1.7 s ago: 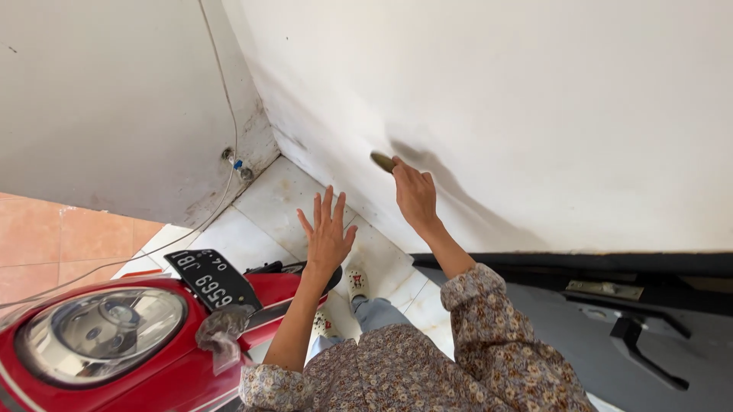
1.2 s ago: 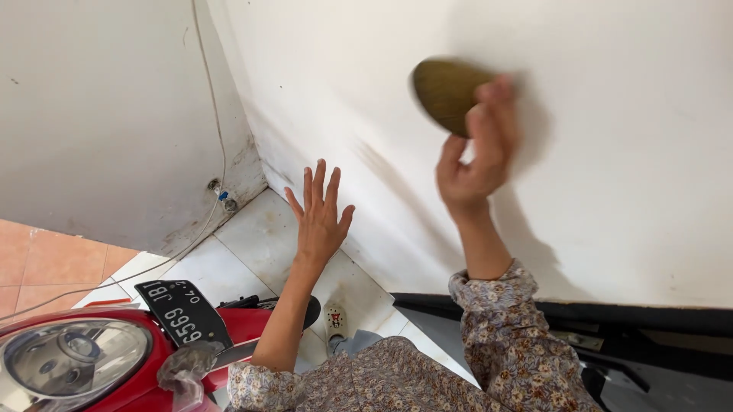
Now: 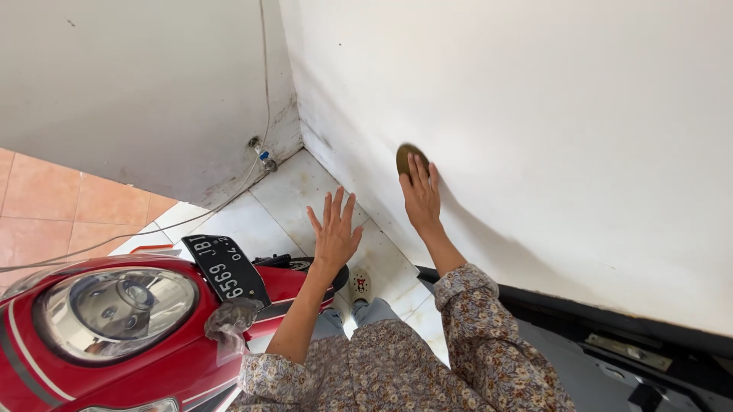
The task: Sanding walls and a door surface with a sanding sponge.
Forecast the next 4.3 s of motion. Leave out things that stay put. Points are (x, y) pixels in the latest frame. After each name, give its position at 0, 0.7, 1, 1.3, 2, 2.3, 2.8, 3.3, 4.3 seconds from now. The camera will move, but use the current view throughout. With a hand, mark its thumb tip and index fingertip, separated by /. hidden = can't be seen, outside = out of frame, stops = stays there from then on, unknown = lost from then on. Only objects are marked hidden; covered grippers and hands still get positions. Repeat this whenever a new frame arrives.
round olive-green sanding sponge: (412, 162) (430, 122) (570, 62) outside (437, 81) (401, 141) (378, 123) outside outside
left hand: (360, 230)/(352, 194) (346, 224)/(337, 189) (357, 200)/(350, 159) (357, 181)/(347, 135) (352, 199)/(341, 162) (341, 213)/(330, 176) (331, 202)/(317, 165) (344, 163)/(327, 117) (334, 159)/(314, 116)
right hand: (407, 179)/(405, 180) (426, 147)/(425, 149) (543, 112)/(538, 128) outside (427, 104)/(422, 94) (399, 159)/(396, 154) (388, 134)/(383, 129) outside outside

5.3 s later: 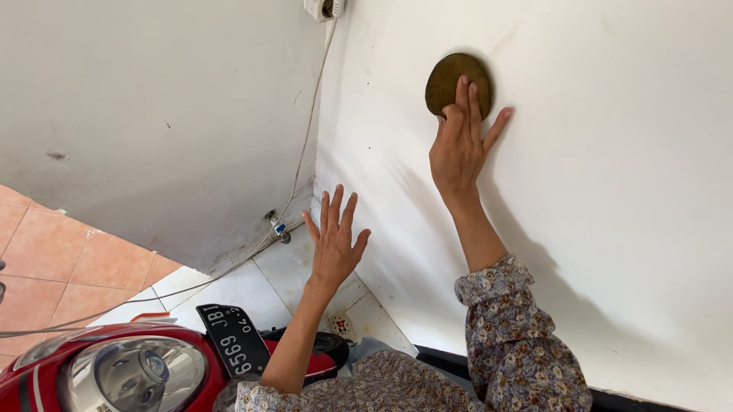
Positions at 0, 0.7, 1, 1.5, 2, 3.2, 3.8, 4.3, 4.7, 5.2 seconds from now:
round olive-green sanding sponge: (459, 87) (447, 103) (584, 29) (413, 198) (379, 194) (362, 116) (366, 53) outside (324, 95) (292, 8)
left hand: (366, 232)/(353, 194) (374, 234)/(362, 197) (386, 235)/(375, 197) (378, 254)/(369, 220) (353, 253)/(340, 222) (335, 201)/(313, 169) (334, 210)/(313, 181) (336, 196)/(315, 166) (322, 201)/(299, 172) (319, 193)/(295, 164)
right hand: (444, 109)/(446, 103) (459, 121)/(459, 115) (545, 55)/(537, 39) (415, 213)/(411, 209) (389, 201)/(387, 197) (364, 130)/(361, 130) (364, 74)/(353, 71) (390, 17)/(371, 17) (343, 101)/(335, 95) (317, 3)/(306, 7)

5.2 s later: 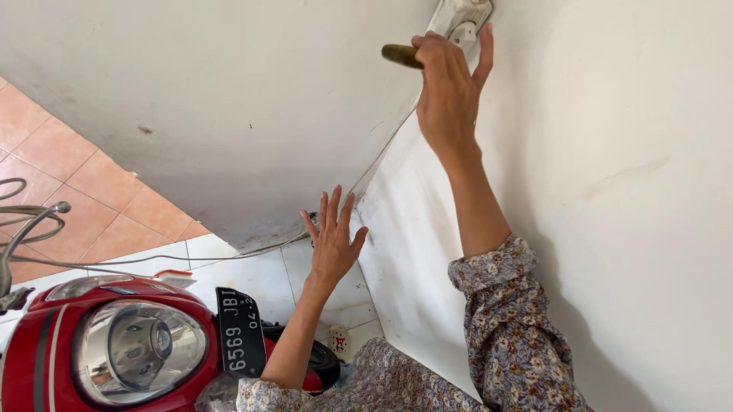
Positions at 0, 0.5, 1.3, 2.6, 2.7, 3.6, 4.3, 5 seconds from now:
round olive-green sanding sponge: (403, 55) (381, 74) (407, 15) (449, 108) (430, 107) (419, 100) (388, 152) (395, 140)
left hand: (364, 229)/(351, 195) (364, 228)/(352, 193) (357, 231)/(345, 197) (354, 240)/(343, 208) (357, 241)/(345, 209) (354, 230)/(342, 199) (347, 234)/(334, 204) (339, 245)/(326, 215)
right hand: (430, 56)/(418, 59) (388, 88)/(382, 79) (400, 40)/(404, 31) (433, 133)/(434, 135) (430, 129)/(431, 125) (389, 115)/(418, 92) (379, 161)/(384, 153) (382, 141)/(392, 141)

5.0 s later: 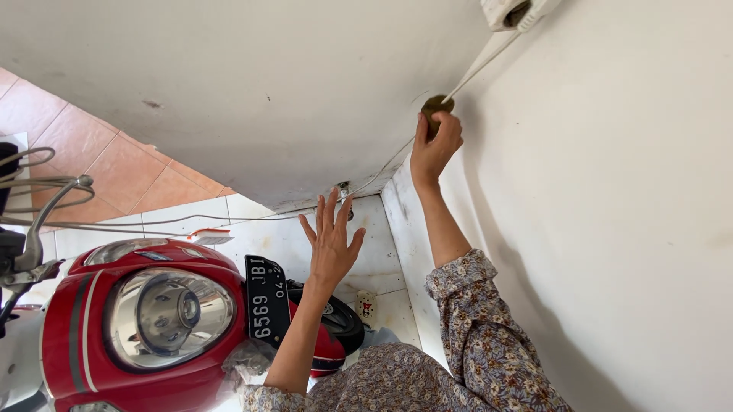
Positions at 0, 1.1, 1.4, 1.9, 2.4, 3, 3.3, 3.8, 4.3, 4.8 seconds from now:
round olive-green sanding sponge: (436, 112) (409, 144) (385, 170) (359, 195) (380, 167) (366, 207) (367, 226) (355, 218) (402, 206) (452, 185)
left hand: (362, 230)/(349, 197) (336, 252)/(320, 225) (330, 257)/(315, 233) (323, 259)/(307, 238) (324, 259)/(307, 239) (317, 264)/(302, 244) (325, 274)/(311, 254) (328, 279)/(315, 259) (339, 279)/(328, 257) (355, 282)/(347, 257)
right hand: (421, 113)/(432, 114) (402, 143)/(413, 152) (380, 170)/(390, 175) (355, 192)/(366, 196) (377, 164)/(388, 173) (365, 204)/(375, 206) (366, 223)/(373, 220) (358, 217)/(356, 211) (398, 221)/(399, 207) (447, 201)/(445, 188)

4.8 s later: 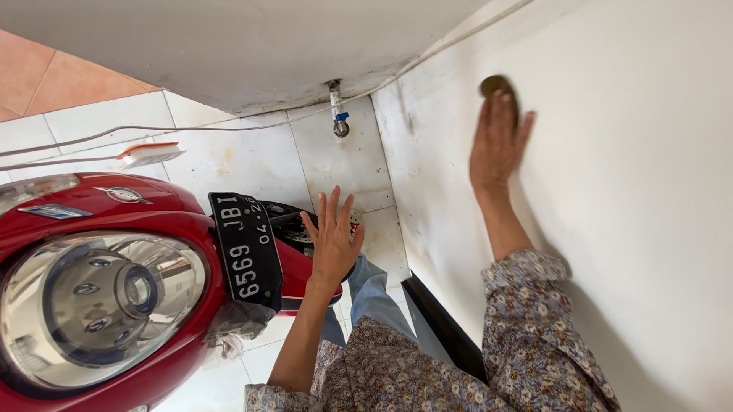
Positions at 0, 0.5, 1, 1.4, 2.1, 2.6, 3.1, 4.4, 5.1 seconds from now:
round olive-green sanding sponge: (499, 97) (545, 108) (453, 166) (465, 178) (443, 179) (419, 157) (409, 189) (411, 144) (391, 191)
left hand: (361, 228)/(350, 197) (369, 241)/(360, 211) (371, 254)/(363, 223) (369, 267)/(365, 237) (372, 263)/(363, 237) (372, 252)/(363, 231) (373, 247)/(364, 227) stops
right hand: (487, 121)/(489, 101) (529, 134)/(524, 115) (454, 178)/(450, 171) (459, 187)/(460, 181) (435, 199)/(438, 182) (413, 175)/(414, 162) (397, 199)/(396, 197) (402, 153)/(402, 151) (395, 198)/(392, 193)

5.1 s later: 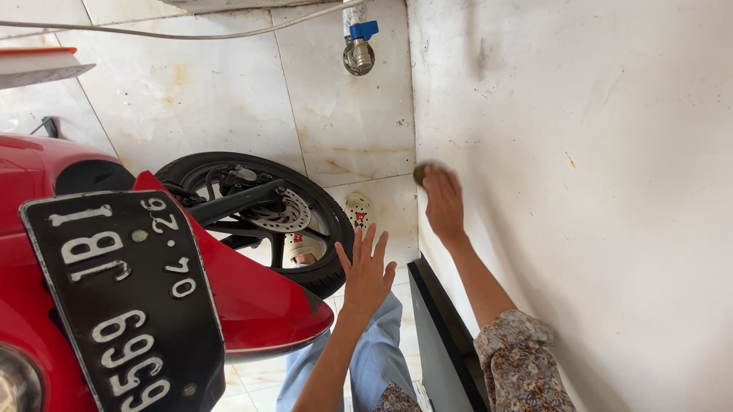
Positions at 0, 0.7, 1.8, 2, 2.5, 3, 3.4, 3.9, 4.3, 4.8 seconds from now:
round olive-green sanding sponge: (426, 175) (456, 202) (459, 293) (552, 330) outside hidden outside hidden hidden hidden
left hand: (393, 264)/(384, 234) (392, 276)/(384, 245) (384, 355)/(381, 318) (394, 381)/(393, 338) outside outside outside outside unknown
right hand: (430, 187)/(426, 179) (444, 213)/(448, 210) (474, 300)/(467, 294) (545, 348)/(541, 349) outside unknown

